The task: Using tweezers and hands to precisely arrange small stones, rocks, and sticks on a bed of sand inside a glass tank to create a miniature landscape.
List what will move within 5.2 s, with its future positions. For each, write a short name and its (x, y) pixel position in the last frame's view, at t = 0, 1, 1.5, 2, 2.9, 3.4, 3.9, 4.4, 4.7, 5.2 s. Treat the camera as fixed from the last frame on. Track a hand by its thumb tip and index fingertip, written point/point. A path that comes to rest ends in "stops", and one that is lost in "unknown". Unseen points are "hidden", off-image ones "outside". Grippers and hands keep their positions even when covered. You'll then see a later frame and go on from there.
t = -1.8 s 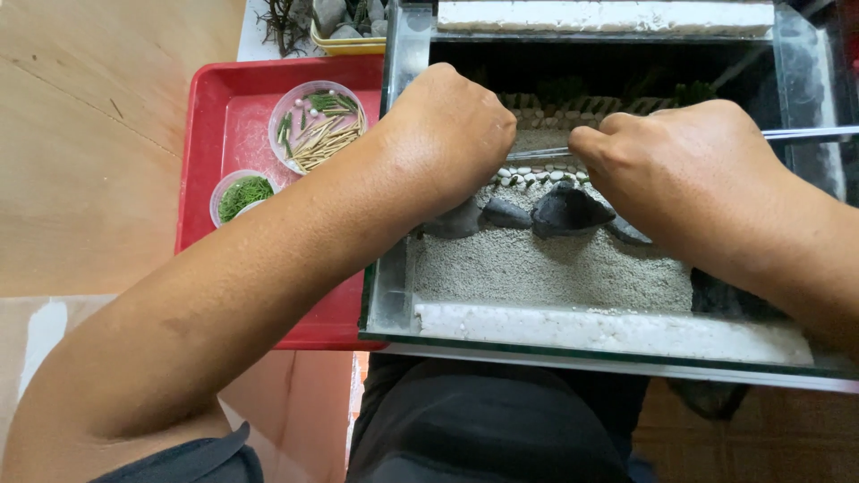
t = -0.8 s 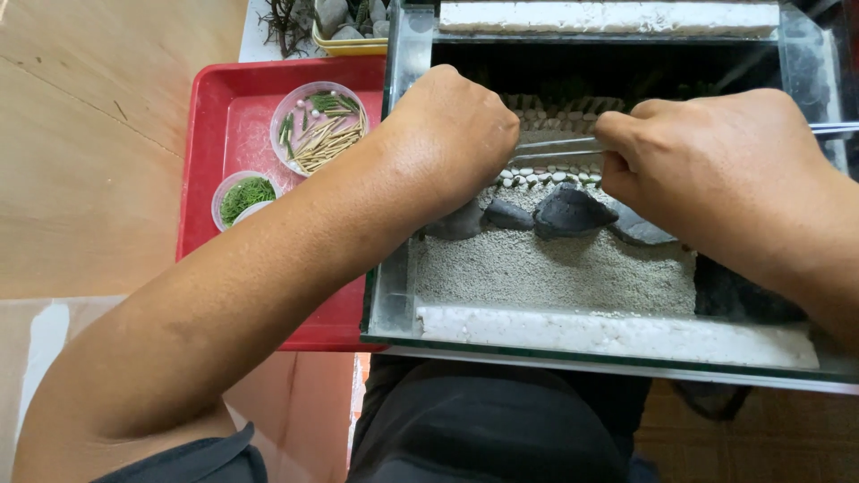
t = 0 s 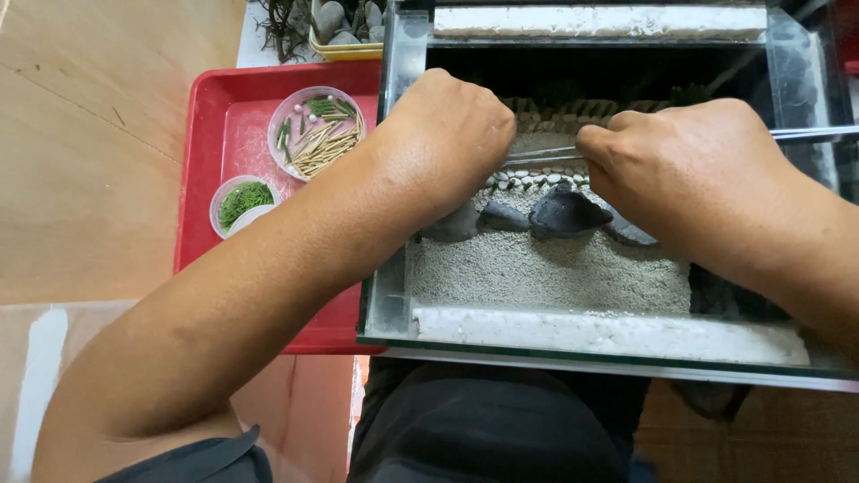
long curved metal tweezers: (561, 156) (625, 105) (634, 95) (662, 76) (657, 82) (662, 78) (659, 84) (660, 87) (657, 92) (654, 100)
left hand: (465, 140)/(477, 161) (456, 145)/(490, 128) (447, 147)/(478, 130) (445, 132)/(476, 120) (445, 140)/(476, 129) (451, 147)/(487, 129) (443, 146)/(480, 131) stops
right hand: (618, 152)/(636, 178) (663, 109)/(653, 77) (679, 109)/(660, 66) (699, 101)/(700, 46) (707, 112)/(700, 71) (712, 105)/(700, 77) (704, 107)/(698, 80) (704, 112)/(699, 84) (700, 119)/(693, 89) (698, 130)/(687, 87)

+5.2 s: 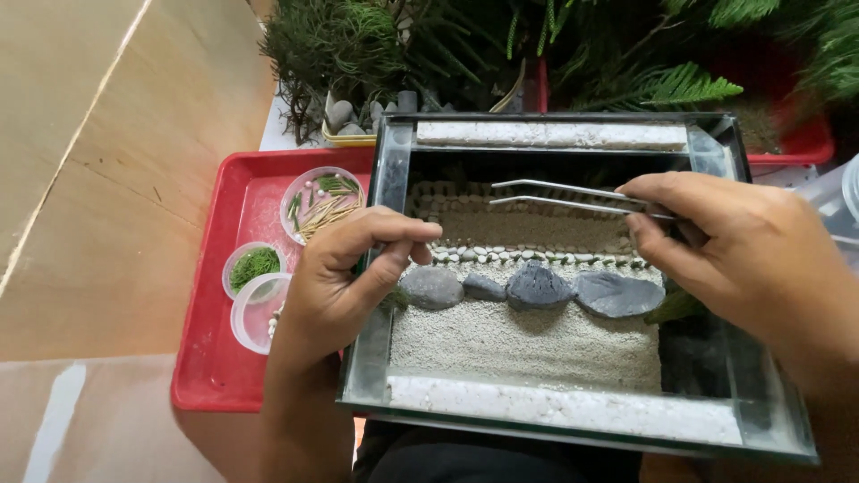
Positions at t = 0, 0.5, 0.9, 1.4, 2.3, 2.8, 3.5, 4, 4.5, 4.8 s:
left hand: (408, 245)/(436, 236) (409, 244)/(437, 233) (406, 245)/(432, 233) (372, 234)/(357, 165) (316, 223)/(320, 222) (317, 239)/(324, 230) (319, 246)/(324, 231) (322, 218)/(327, 208) (302, 224)/(305, 214) (298, 233)/(296, 220)

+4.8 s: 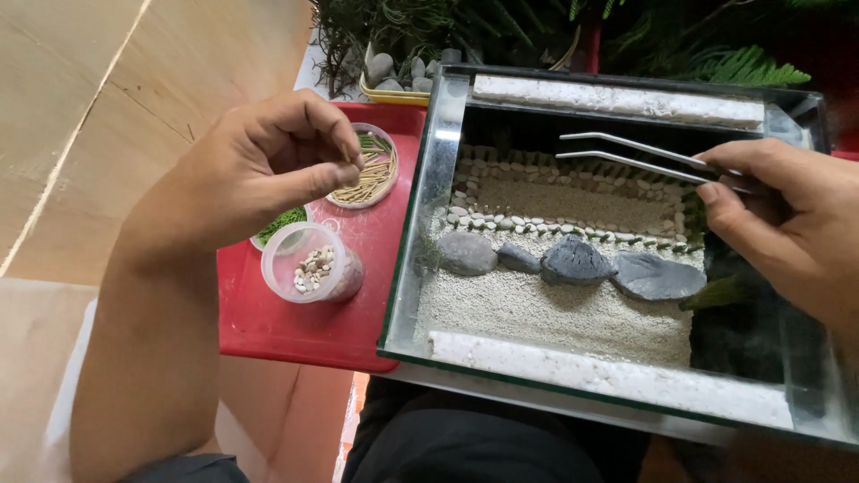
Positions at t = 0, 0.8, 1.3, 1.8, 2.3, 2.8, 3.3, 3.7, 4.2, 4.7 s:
long curved metal tweezers: (667, 162) (685, 188) (664, 205) (662, 211) (657, 215) (658, 218) (619, 213) (600, 198) (596, 200) (587, 202)
small thin stick: (361, 160) (569, 160) (562, 174) (561, 183) (554, 196) (553, 199) (537, 212) hidden hidden hidden
left hand: (351, 174)/(352, 159) (553, 184)/(582, 144) (543, 193)/(575, 155) (537, 201)/(570, 173) (540, 205)/(568, 187) (541, 211)/(567, 193) (468, 198)/(508, 196) (486, 200)/(508, 196) (483, 209)/(522, 187) (491, 198)/(515, 194)
right hand: (705, 189)/(697, 166) (732, 220)/(723, 191) (706, 236)/(701, 205) (701, 236)/(696, 208) (698, 239)/(691, 213) (701, 239)/(693, 216) (672, 221)/(701, 246) (662, 201)/(680, 230) (651, 203)/(673, 234) (652, 205)/(667, 237)

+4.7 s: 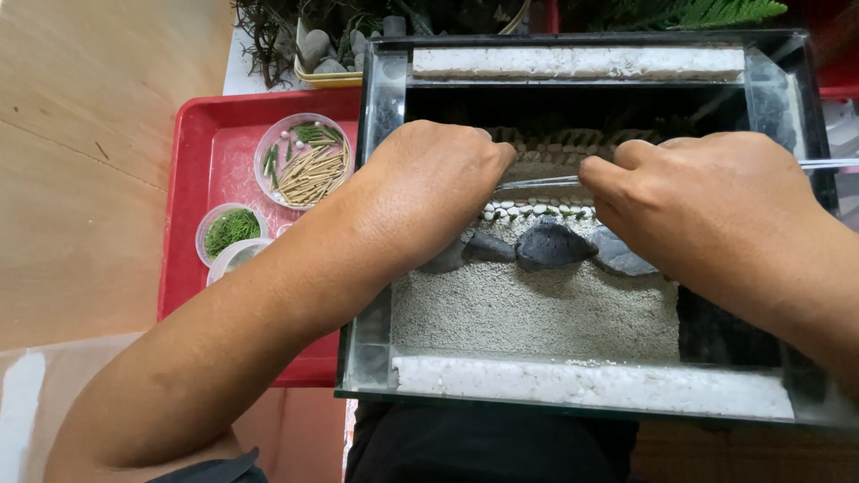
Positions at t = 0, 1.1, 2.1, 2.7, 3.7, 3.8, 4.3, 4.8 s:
left hand: (456, 188)/(481, 181) (456, 189)/(471, 200) (441, 211)/(459, 209) (442, 217)/(462, 208) (436, 223)/(459, 208) (441, 207)/(461, 207) (447, 202)/(463, 206) (449, 198)/(463, 204)

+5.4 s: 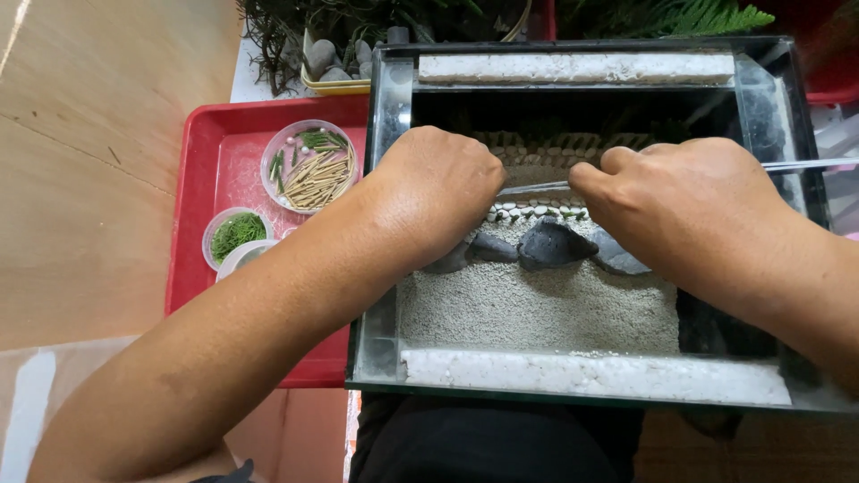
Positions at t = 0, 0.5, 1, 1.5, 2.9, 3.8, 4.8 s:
left hand: (453, 225)/(464, 211) (456, 206)/(465, 209) (452, 205)/(463, 210) (451, 207)/(463, 211) (451, 218)/(464, 211) (432, 250)/(487, 182) (433, 245)/(489, 181)
right hand: (641, 187)/(631, 209) (626, 187)/(628, 209) (641, 188)/(628, 209) (638, 186)/(629, 209) (629, 186)/(629, 210) (637, 189)/(647, 209) (624, 186)/(611, 190)

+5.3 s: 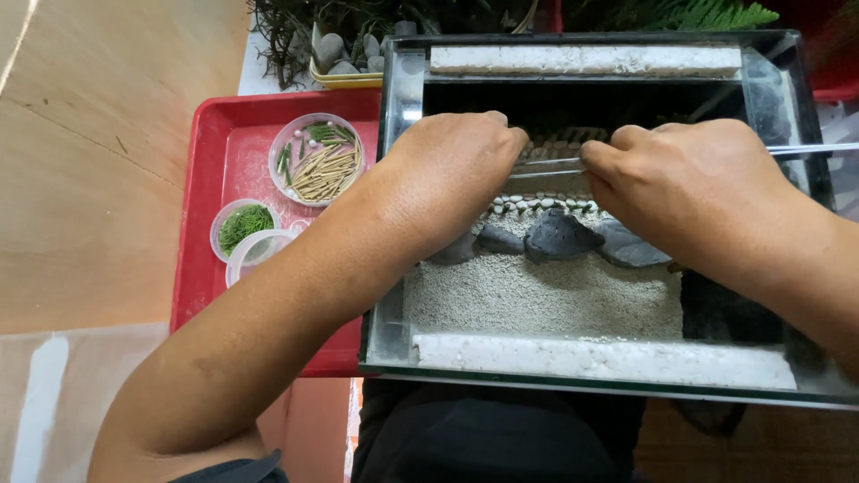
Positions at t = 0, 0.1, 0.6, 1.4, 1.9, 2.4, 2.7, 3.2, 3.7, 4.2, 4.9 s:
long curved metal tweezers: (564, 166) (568, 167) (573, 170) (593, 155) (597, 146) (596, 146) (595, 152) (677, 118) (687, 172) (676, 174) (633, 175)
small thin stick: hidden hidden hidden hidden hidden hidden (338, 148) (480, 115) (574, 152) (565, 160) (548, 176)
left hand: (444, 230)/(497, 172) (455, 216)/(495, 174) (453, 204)/(493, 173) (279, 178)/(283, 181) (326, 146)/(333, 152) (321, 150)/(325, 155) (329, 157)/(329, 155) (476, 156)/(458, 153) (563, 179)/(556, 174) (553, 180)/(553, 175) (500, 167)/(509, 165)
right hand: (611, 173)/(631, 184) (600, 172)/(635, 187) (605, 169)/(648, 196) (630, 158)/(644, 170) (629, 151)/(648, 169) (623, 155)/(645, 159) (622, 163)/(643, 158) (725, 140)/(718, 107) (736, 198)/(729, 159) (724, 200)/(717, 163) (680, 176)/(721, 201)

